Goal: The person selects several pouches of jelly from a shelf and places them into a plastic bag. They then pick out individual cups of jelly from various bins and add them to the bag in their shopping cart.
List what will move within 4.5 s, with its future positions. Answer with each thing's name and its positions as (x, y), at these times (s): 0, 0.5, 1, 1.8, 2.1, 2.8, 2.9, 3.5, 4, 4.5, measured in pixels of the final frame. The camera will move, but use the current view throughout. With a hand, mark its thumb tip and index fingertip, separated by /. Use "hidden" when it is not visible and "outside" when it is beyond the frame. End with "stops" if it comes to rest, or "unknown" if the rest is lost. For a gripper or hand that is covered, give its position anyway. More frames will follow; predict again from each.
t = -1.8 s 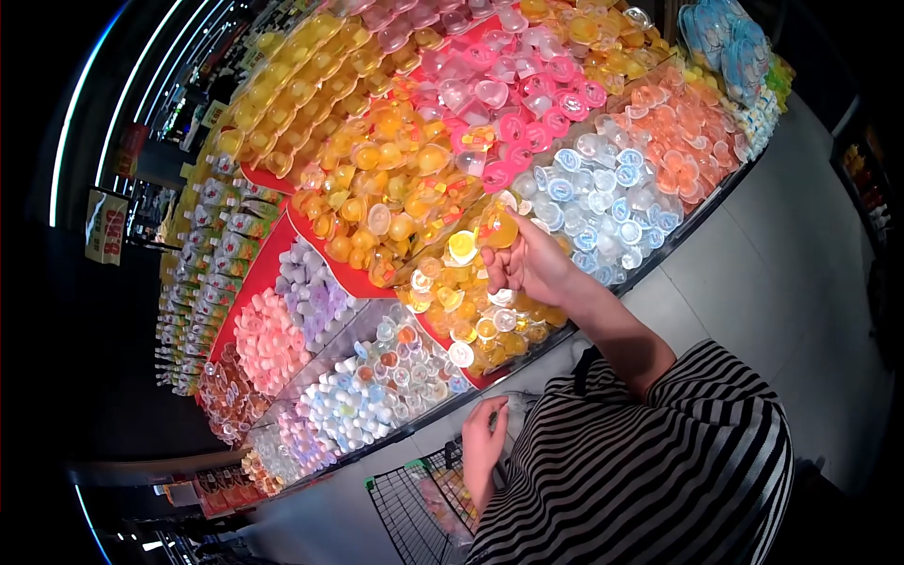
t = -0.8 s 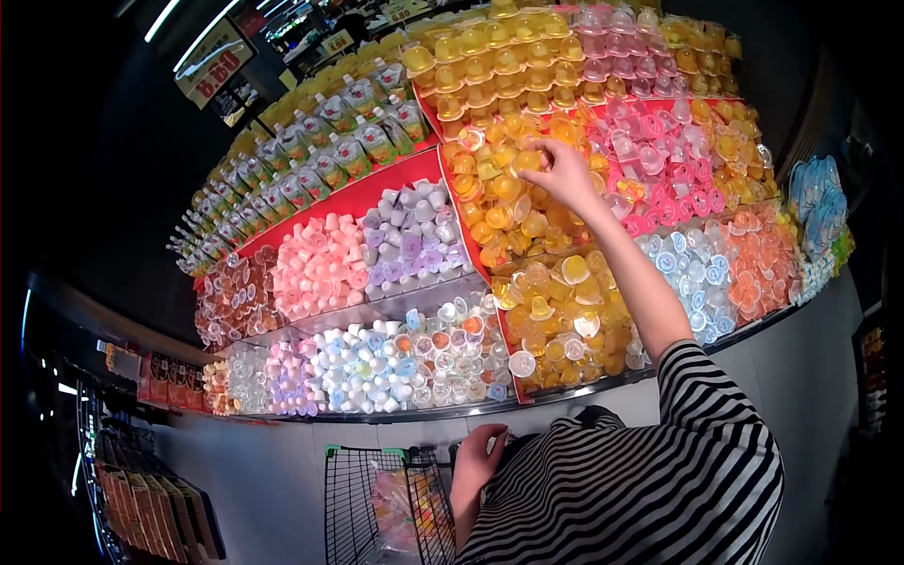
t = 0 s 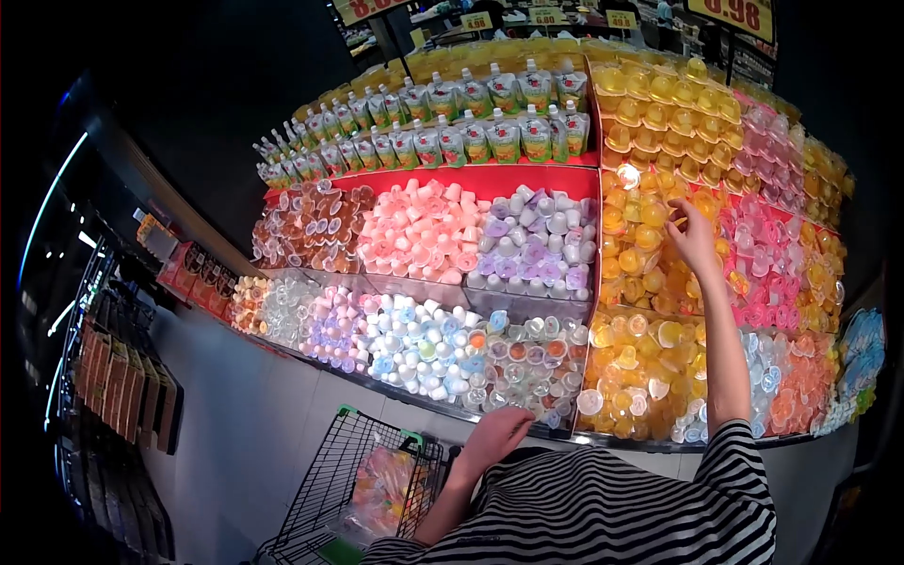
purple-lidded jelly cup: hidden hidden hidden hidden hidden hidden hidden hidden (320, 339) (371, 345)
left hand: (530, 424)/(531, 418) (574, 432)/(577, 429) (541, 404)/(549, 398) (422, 366)/(421, 355) (423, 366)/(423, 357) (437, 422)/(437, 417) (424, 415)/(425, 409) (326, 332)/(321, 325) (319, 334)/(324, 334) (369, 351)/(365, 340)
right hand: (669, 222)/(670, 206) (596, 392)/(593, 390) (543, 401)/(535, 389) (477, 400)/(470, 380) (491, 413)/(491, 404) (528, 452)/(525, 446) (525, 449)/(522, 443) (470, 428)/(471, 423) (446, 418)/(447, 414) (472, 411)/(469, 402)

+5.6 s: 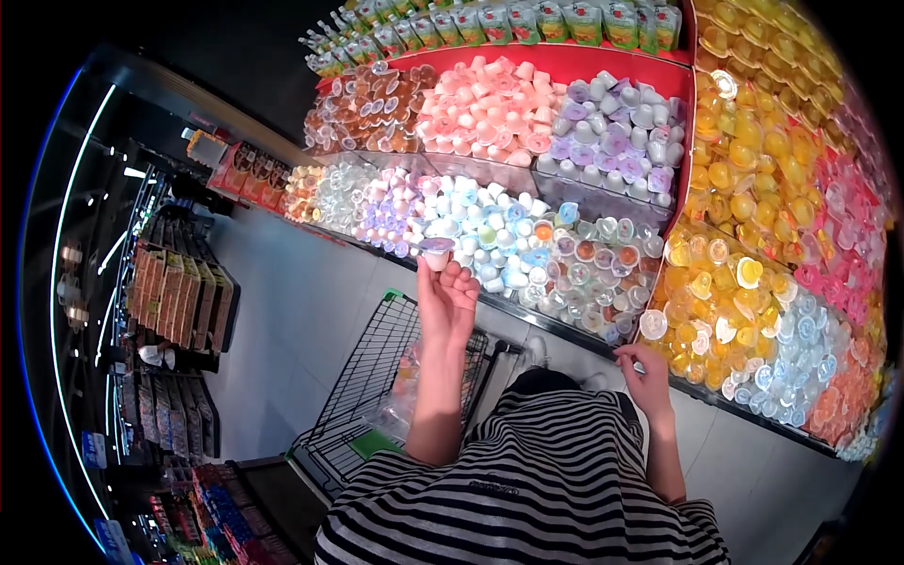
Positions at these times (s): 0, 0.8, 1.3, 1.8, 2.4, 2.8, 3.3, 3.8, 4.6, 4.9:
purple-lidded jelly cup: (436, 253) (425, 263) (408, 227) (377, 212) hidden hidden hidden hidden hidden hidden
left hand: (419, 258)/(446, 254) (399, 268)/(436, 263) (412, 235)/(398, 226) (379, 213)/(373, 208) (402, 213)/(399, 204) (523, 286)/(508, 295) (534, 330)/(532, 326) (476, 289)/(477, 286) (439, 295)/(443, 294) (440, 291)/(442, 289)
right hand: (625, 356)/(620, 353) (614, 357)/(609, 354) (579, 320)/(574, 317) (526, 301)/(524, 298) (522, 303)/(520, 305) (549, 300)/(543, 303) (563, 311)/(562, 308) (518, 225)/(525, 222) (501, 77)/(503, 71) (494, 76)/(499, 70)

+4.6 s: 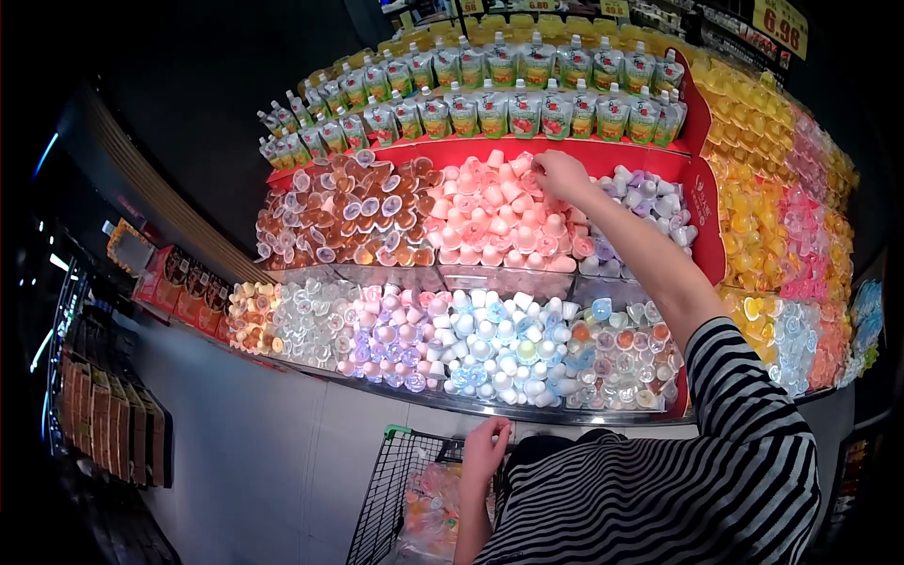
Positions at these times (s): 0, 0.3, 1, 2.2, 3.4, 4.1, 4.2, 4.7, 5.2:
pink jelly cup: (537, 167) (537, 173) (644, 398) (721, 350) (724, 352) (670, 381) (656, 394) (574, 340) (455, 188)
left hand: (507, 427)/(506, 424) (509, 422)/(509, 419) (638, 401)/(634, 384) (680, 431)/(682, 422) (689, 431)/(688, 424) (662, 421)/(651, 390) (659, 416)/(649, 386) (581, 347)/(571, 329) (466, 200)/(452, 183)
right hand: (539, 176)/(537, 168) (544, 175)/(547, 168) (664, 411)/(665, 388) (727, 356)/(717, 353) (733, 343)/(716, 369) (671, 391)/(676, 373) (660, 404)/(661, 384) (627, 382)/(624, 364) (621, 398)/(621, 386)

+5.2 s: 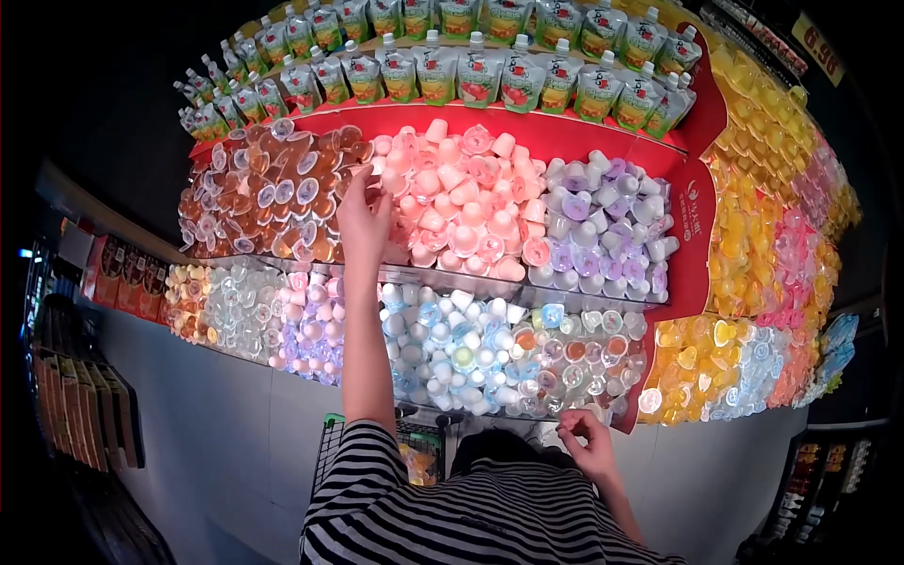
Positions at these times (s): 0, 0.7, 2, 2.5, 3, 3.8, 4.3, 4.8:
black wire shopping cart with green trim: (395, 455) (395, 455) (418, 487) (437, 494) (496, 520) (560, 537) (584, 529) (581, 536)
left hand: (390, 191)/(374, 168) (451, 443)/(453, 439) (471, 515)/(461, 509) (499, 505)/(485, 510) (558, 499)/(530, 510) (649, 481)/(634, 486) (674, 473)/(658, 474) (666, 471)/(650, 474)
right hand: (561, 431)/(564, 417) (560, 477)/(558, 460) (671, 534)/(673, 528) (661, 539)/(658, 538) (690, 539)/(685, 540) (705, 516)/(700, 516) (747, 489)/(744, 490) (762, 451)/(759, 450)

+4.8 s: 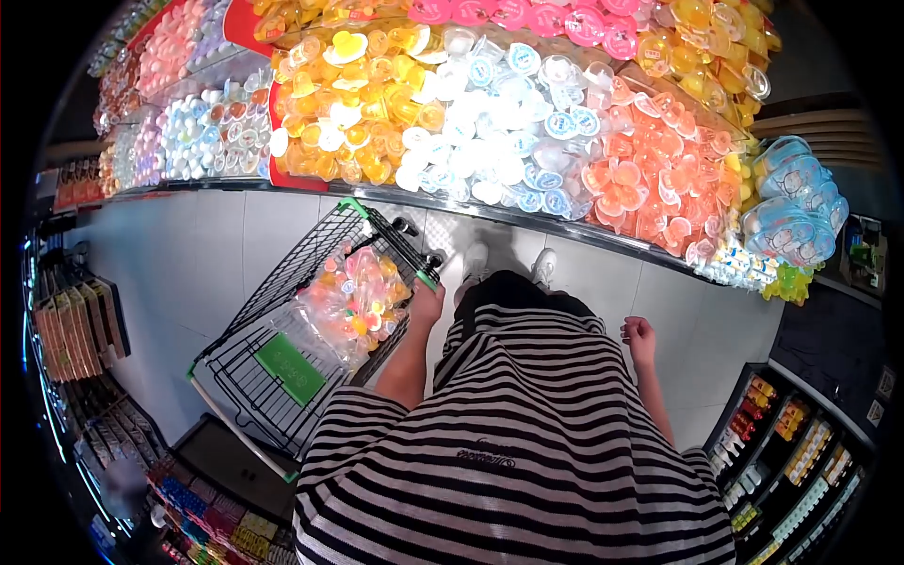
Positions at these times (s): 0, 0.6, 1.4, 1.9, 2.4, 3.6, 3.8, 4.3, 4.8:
black wire shopping cart with green trim: (318, 332) (336, 331) (319, 345) (316, 351) (316, 352) (341, 352) (339, 350) (358, 354) (381, 363)
left hand: (440, 283)/(421, 283) (456, 298)/(429, 295) (344, 421)/(321, 419) (342, 413)/(328, 419) (351, 411)/(335, 417) (396, 412)/(392, 404) (398, 413)/(392, 406) (416, 403)/(411, 399) (430, 393)/(421, 395)
right hand: (629, 323)/(625, 320) (633, 324)/(629, 322) (587, 324)/(587, 323) (574, 383)/(575, 380) (562, 381)/(562, 378) (561, 400)/(561, 399) (562, 412)/(561, 410) (590, 379)/(589, 374) (599, 386)/(596, 385)

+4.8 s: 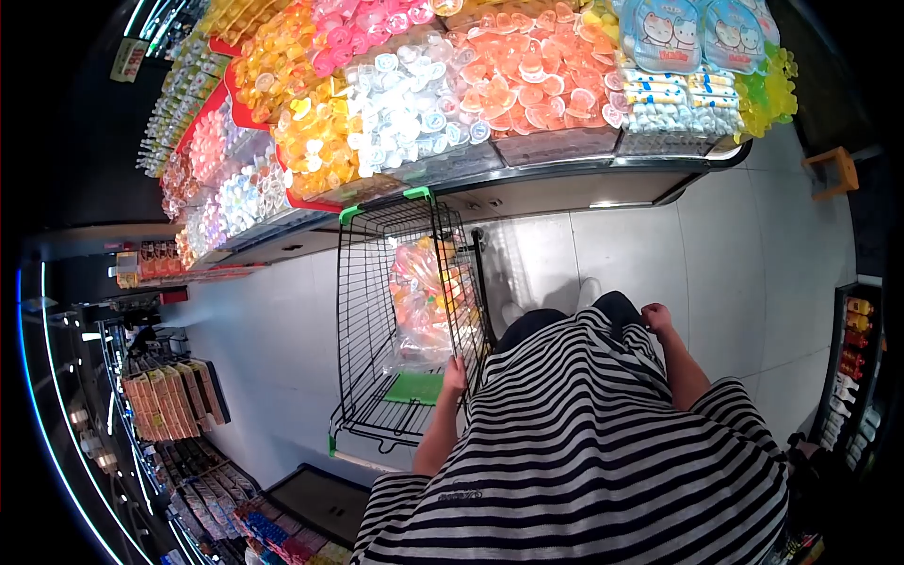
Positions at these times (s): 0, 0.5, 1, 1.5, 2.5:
black wire shopping cart with green trim: (411, 332) (421, 330) (404, 323) (391, 323) (399, 315)
left hand: (460, 351)/(459, 359) (475, 335)/(453, 337) (474, 330)/(450, 337) (471, 336)/(443, 339) (461, 350)/(444, 345)
right hand: (642, 309)/(641, 310) (670, 299)/(668, 298) (663, 301)/(662, 301) (612, 232)/(614, 232) (544, 204)/(548, 200)

